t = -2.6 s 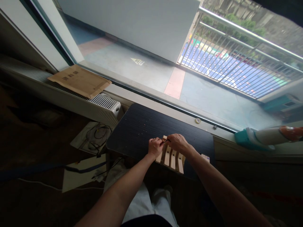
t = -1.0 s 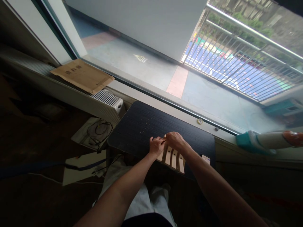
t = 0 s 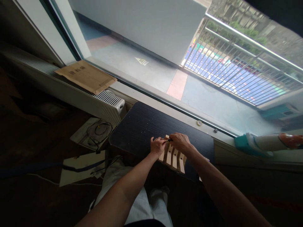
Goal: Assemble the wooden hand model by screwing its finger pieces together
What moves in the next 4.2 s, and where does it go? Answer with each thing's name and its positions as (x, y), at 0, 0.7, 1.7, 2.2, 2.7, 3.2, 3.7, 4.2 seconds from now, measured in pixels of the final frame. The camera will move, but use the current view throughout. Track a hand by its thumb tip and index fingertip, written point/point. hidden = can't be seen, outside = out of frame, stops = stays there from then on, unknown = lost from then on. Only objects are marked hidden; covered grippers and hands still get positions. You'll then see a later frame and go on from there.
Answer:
wooden hand model: (173, 156) (172, 157) (173, 157) (172, 157) (173, 157) (176, 158) (177, 161) (182, 161)
small dark screwdriver: (169, 140) (166, 140) (169, 140) (167, 139) (167, 140) (179, 147) (192, 166) (195, 171)
left hand: (166, 142)/(167, 142) (165, 142)/(166, 143) (166, 142)/(167, 142) (166, 142)/(166, 142) (166, 142)/(165, 142) (164, 154)/(161, 147) (163, 147)/(163, 148) (171, 155)/(169, 159)
right hand: (170, 140)/(170, 140) (169, 141)/(168, 142) (169, 138)/(172, 142) (170, 140)/(171, 143) (172, 140)/(171, 142) (180, 147)/(179, 148) (196, 170)/(191, 168) (199, 173)/(195, 172)

